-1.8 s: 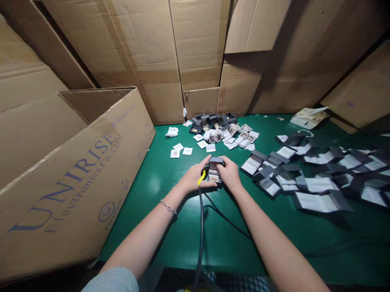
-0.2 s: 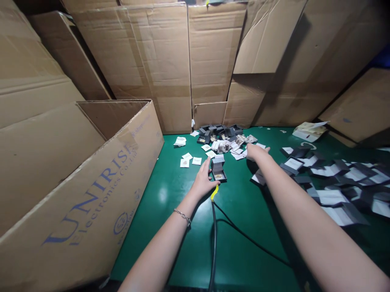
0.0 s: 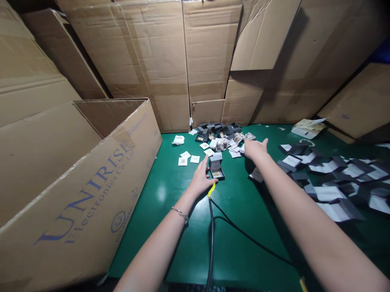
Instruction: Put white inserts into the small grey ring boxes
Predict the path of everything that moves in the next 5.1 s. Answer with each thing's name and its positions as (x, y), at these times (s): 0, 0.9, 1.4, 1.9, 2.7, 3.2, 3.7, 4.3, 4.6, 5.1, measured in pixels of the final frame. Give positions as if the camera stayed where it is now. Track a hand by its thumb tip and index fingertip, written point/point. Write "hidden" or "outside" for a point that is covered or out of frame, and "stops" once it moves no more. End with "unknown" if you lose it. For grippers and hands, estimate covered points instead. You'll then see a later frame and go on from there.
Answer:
small grey ring box: (216, 168) (220, 169) (221, 169) (221, 169) (221, 169) (221, 169) (220, 170) (220, 171) (222, 172) (223, 173)
left hand: (218, 181)/(207, 155) (220, 183)/(212, 159) (219, 183)/(213, 160) (219, 183)/(214, 160) (219, 182)/(216, 165) (219, 182)/(219, 169) (220, 184)/(219, 171) (219, 184)/(207, 157) (220, 185)/(206, 157) (220, 186)/(211, 158)
right hand: (250, 148)/(246, 144) (227, 182)/(221, 173) (227, 179)/(221, 171) (225, 178)/(218, 171) (223, 179)/(216, 172) (223, 179)/(216, 173) (222, 181)/(215, 175) (219, 182)/(216, 174) (220, 181)/(218, 172) (221, 179)/(219, 172)

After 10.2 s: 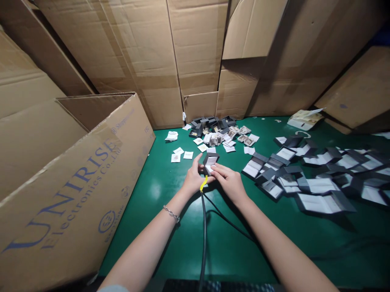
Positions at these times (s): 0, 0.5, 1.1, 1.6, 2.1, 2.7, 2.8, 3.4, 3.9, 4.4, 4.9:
left hand: (214, 178)/(202, 155) (214, 179)/(203, 156) (214, 178)/(202, 155) (213, 176)/(201, 156) (214, 181)/(205, 159) (211, 175)/(201, 158) (212, 175)/(202, 159) (216, 178)/(205, 160) (211, 173)/(198, 153) (218, 182)/(214, 160) (219, 185)/(212, 164)
right hand: (213, 172)/(209, 167) (213, 173)/(209, 169) (218, 171)/(212, 168) (216, 172)/(210, 169) (213, 173)/(208, 171) (212, 176)/(204, 168) (212, 178)/(203, 167) (214, 178)/(204, 170) (218, 174)/(213, 162) (223, 168)/(217, 164) (216, 173)/(212, 165)

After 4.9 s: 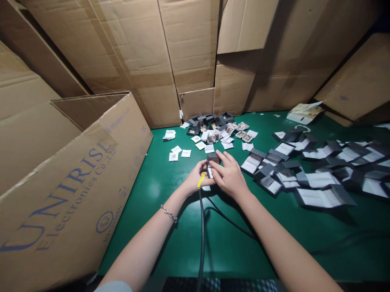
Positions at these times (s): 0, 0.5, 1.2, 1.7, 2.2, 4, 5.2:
small grey ring box: (213, 166) (211, 163) (217, 170) (216, 169) (213, 178) hidden (247, 153)
white ring box insert: (211, 172) (210, 169) (217, 175) (216, 173) (213, 183) hidden (246, 154)
left hand: (216, 182)/(209, 162) (214, 177)/(208, 161) (218, 185)/(212, 165) (213, 177)/(211, 161) (213, 172)/(214, 168) unknown
right hand: (213, 170)/(209, 163) (213, 170)/(208, 164) (218, 165)/(213, 165) (218, 163)/(215, 157) (216, 171)/(210, 167) (212, 177)/(204, 175) (214, 176)/(208, 180)

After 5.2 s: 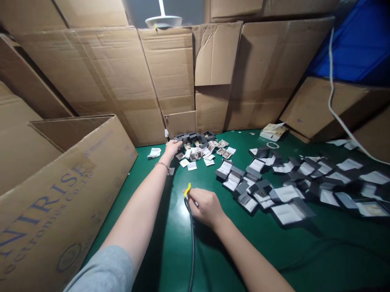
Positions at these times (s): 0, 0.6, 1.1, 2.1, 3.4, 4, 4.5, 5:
small grey ring box: (180, 145) (193, 174) (193, 172) (198, 179) (197, 179) (199, 180) stops
white ring box insert: hidden hidden hidden hidden (189, 172) (204, 177) (200, 180) (201, 180)
left hand: (182, 142)/(180, 145) (195, 168)/(195, 173) (178, 169)/(181, 166) (184, 172)/(190, 164) (183, 191)/(189, 176) (191, 190)/(196, 177) (197, 197)/(203, 189) (196, 195)/(200, 191)
right hand: (191, 196)/(186, 199) (199, 183)/(197, 177) (198, 185)/(197, 177) (203, 191)/(200, 173) (205, 176)/(203, 167) (206, 176)/(206, 179) (204, 182)/(202, 182) (206, 182)/(203, 181)

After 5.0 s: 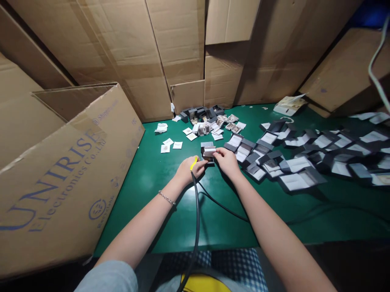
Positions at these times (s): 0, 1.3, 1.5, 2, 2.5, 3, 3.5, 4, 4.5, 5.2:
right hand: (214, 153)/(211, 153) (213, 155)/(210, 158) (213, 155)/(209, 158) (211, 156)/(212, 157) (212, 159)/(206, 160) (212, 160)/(204, 156) (212, 160)/(204, 155) (209, 160)/(205, 157) (207, 160)/(204, 156) (209, 158)/(208, 156)

